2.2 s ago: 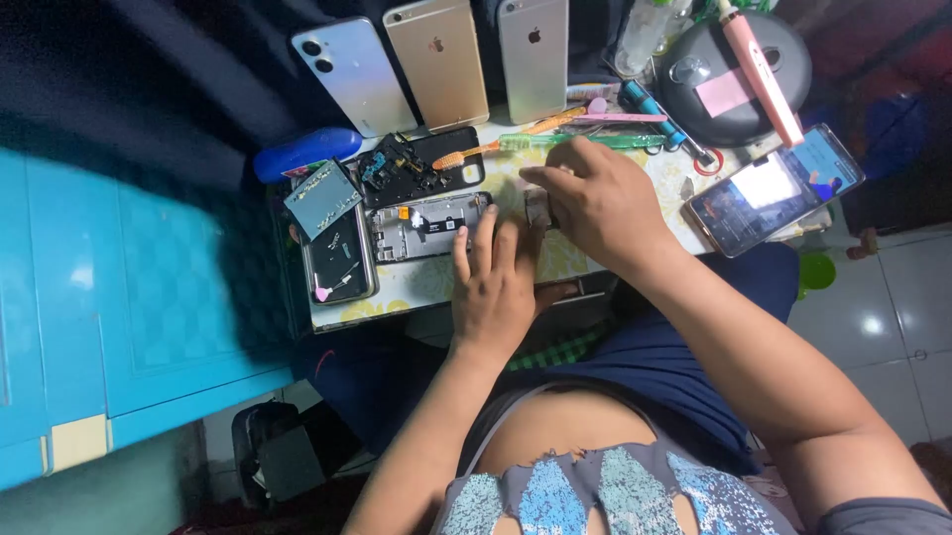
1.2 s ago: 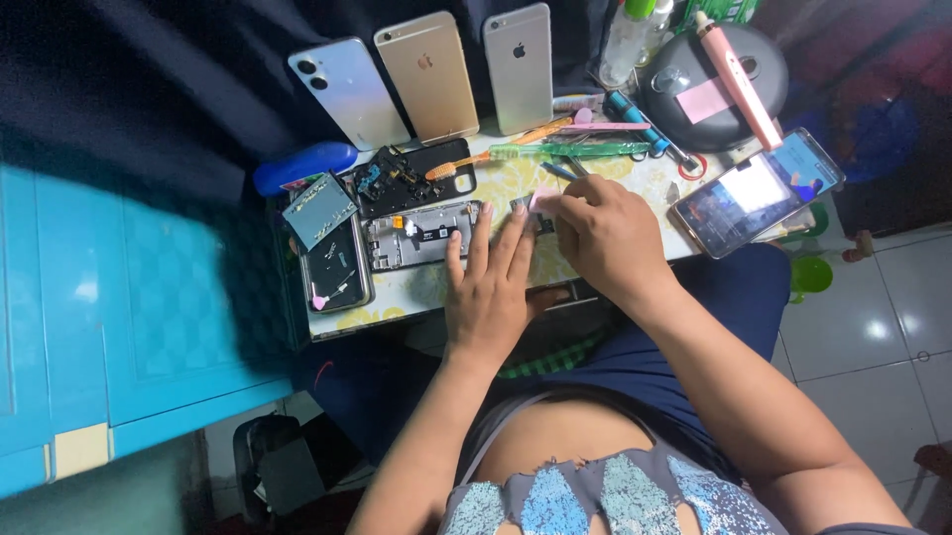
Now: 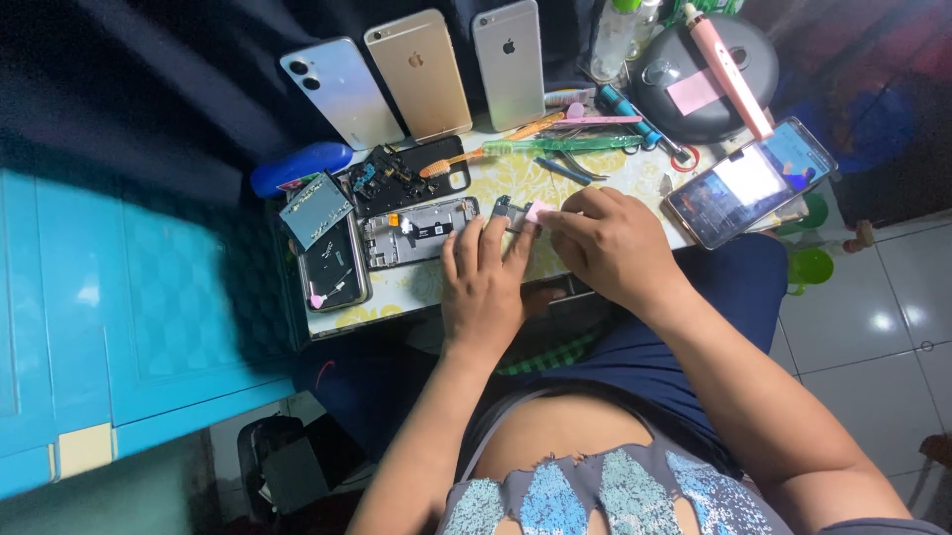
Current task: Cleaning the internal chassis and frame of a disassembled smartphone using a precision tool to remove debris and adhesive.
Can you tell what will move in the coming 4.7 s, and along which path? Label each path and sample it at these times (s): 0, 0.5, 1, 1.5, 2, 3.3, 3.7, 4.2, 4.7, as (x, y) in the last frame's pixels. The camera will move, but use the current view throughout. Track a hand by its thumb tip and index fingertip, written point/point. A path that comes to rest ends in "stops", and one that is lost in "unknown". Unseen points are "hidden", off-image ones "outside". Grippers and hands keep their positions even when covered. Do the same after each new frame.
small pink wipe: (537, 213) (530, 223) (559, 179) (590, 134) (585, 116) (693, 72) stops
left hand: (557, 285)/(533, 224) (555, 280)/(528, 223) (566, 286)/(528, 222) (563, 289)/(534, 220) (562, 291)/(533, 225) (563, 293)/(528, 230) (571, 303)/(531, 226) (616, 306)/(600, 239) (559, 373)/(546, 370)
right hand: (562, 229)/(550, 225) (556, 237)/(548, 235) (578, 113)/(574, 114) (672, 128)/(707, 159) (606, 94)/(586, 105) (705, 146)/(703, 161) (689, 142)/(708, 153) (715, 238)/(708, 240) (571, 374)/(576, 357)

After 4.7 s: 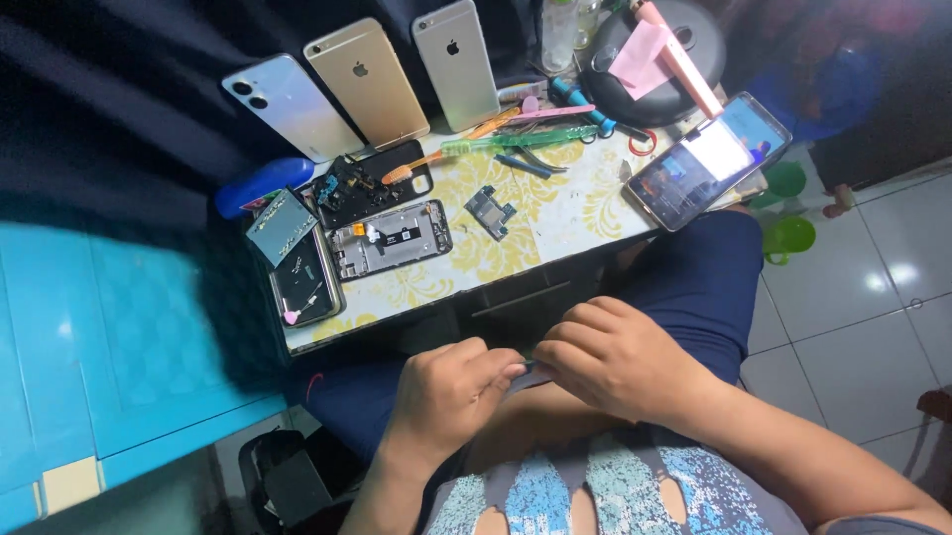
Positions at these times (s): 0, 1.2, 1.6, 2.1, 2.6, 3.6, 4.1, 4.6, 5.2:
thin metal precision tool: (530, 364) (454, 330) (478, 328) (479, 306) (507, 241) (533, 221) stops
left hand: (521, 369)/(511, 367) (465, 329)/(492, 331) (475, 318)/(503, 323) (456, 292)/(482, 276) (492, 258)/(488, 236) (522, 297)/(487, 221) (514, 287)/(487, 222) stops
right hand: (536, 368)/(540, 352) (497, 343)/(517, 375) (500, 342)/(532, 345) (510, 322)/(528, 364) (529, 250)/(525, 244) (536, 223)/(542, 218) stops

